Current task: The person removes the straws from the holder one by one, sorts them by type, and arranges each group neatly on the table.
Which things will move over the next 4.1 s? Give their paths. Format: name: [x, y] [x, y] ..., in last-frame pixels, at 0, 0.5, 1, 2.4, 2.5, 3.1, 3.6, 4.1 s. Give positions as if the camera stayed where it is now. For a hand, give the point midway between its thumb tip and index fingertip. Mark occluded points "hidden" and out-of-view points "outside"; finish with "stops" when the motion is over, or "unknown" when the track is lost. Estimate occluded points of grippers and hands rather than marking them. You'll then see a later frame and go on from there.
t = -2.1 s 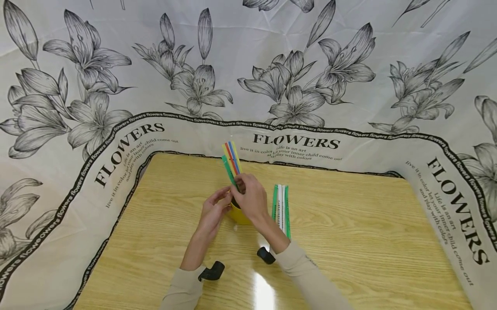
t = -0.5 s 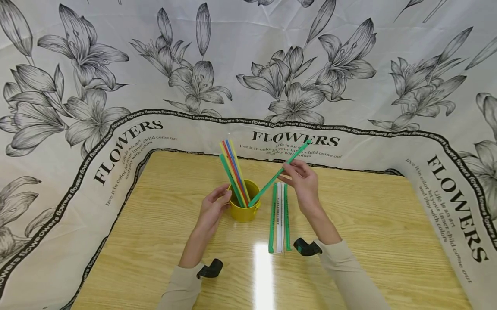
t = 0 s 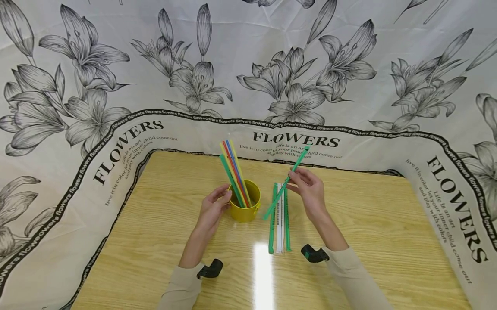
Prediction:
green wrapped straw: [286, 183] [291, 195] [298, 206] [292, 220] stops
right hand: [298, 171] [302, 181] [308, 189] [299, 203] [298, 204] [295, 194] [285, 182] [269, 178]

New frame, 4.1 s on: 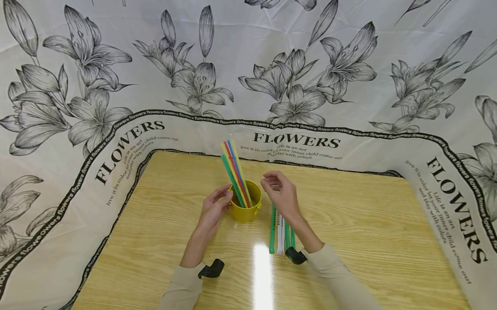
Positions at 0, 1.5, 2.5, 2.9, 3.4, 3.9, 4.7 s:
green wrapped straw: [233, 182] [229, 183] [254, 175] [266, 171] [279, 170] [286, 177] [297, 194]
right hand: [270, 178] [241, 188] [261, 175] [274, 171] [289, 166] [295, 173] [306, 189]

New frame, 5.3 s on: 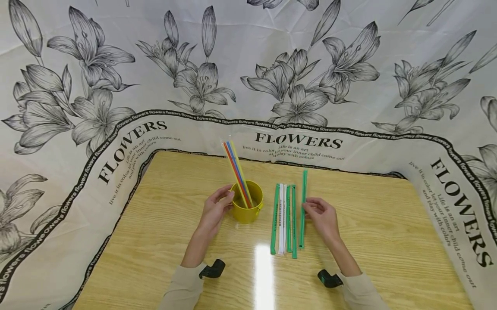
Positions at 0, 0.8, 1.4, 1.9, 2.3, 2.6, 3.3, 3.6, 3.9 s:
green wrapped straw: [303, 208] [301, 221] stops
right hand: [311, 201] [308, 211] [306, 202] [297, 188] [288, 177] [277, 172] [254, 172] [249, 174] [248, 175]

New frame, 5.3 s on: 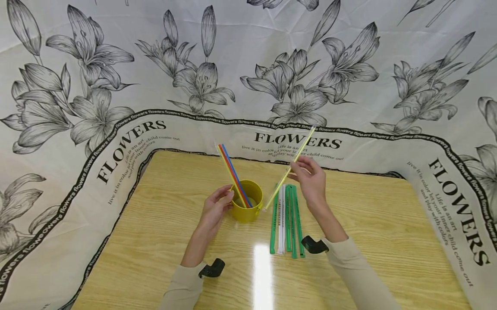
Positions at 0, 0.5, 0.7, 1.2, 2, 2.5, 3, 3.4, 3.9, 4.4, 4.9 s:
yellow straw: [290, 168] [300, 180] [303, 186] [313, 198] [327, 218] [328, 227] stops
right hand: [301, 162] [309, 173] [313, 178] [322, 189] [334, 208] [332, 215] [331, 205] [324, 194] [310, 180] [292, 174] [271, 173]

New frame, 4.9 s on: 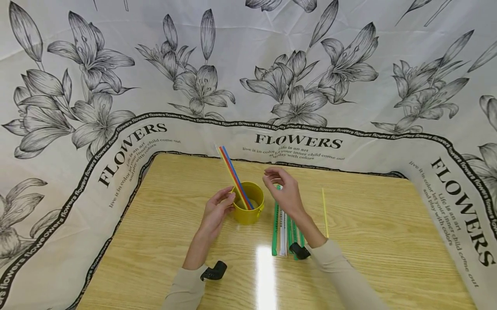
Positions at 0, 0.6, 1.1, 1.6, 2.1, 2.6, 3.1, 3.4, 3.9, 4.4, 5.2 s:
blue straw: [237, 177] [237, 177] [238, 178] [256, 173] [278, 164] [296, 165] [306, 175] [313, 183] [321, 195] [328, 205] [335, 223]
right hand: [272, 174] [249, 178] [245, 179] [263, 171] [285, 161] [304, 158] [315, 169] [321, 175] [329, 186] [336, 196] [341, 210]

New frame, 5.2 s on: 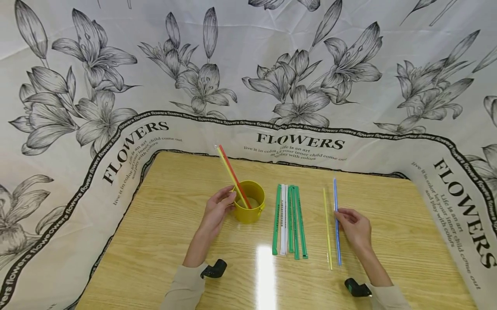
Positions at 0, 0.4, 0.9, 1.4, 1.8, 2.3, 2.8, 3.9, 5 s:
blue straw: [337, 221] [333, 225] [330, 227] [332, 231] stops
right hand: [342, 210] [339, 214] [337, 214] [338, 209] [335, 199] [324, 191] [307, 184] [268, 175] [243, 178]

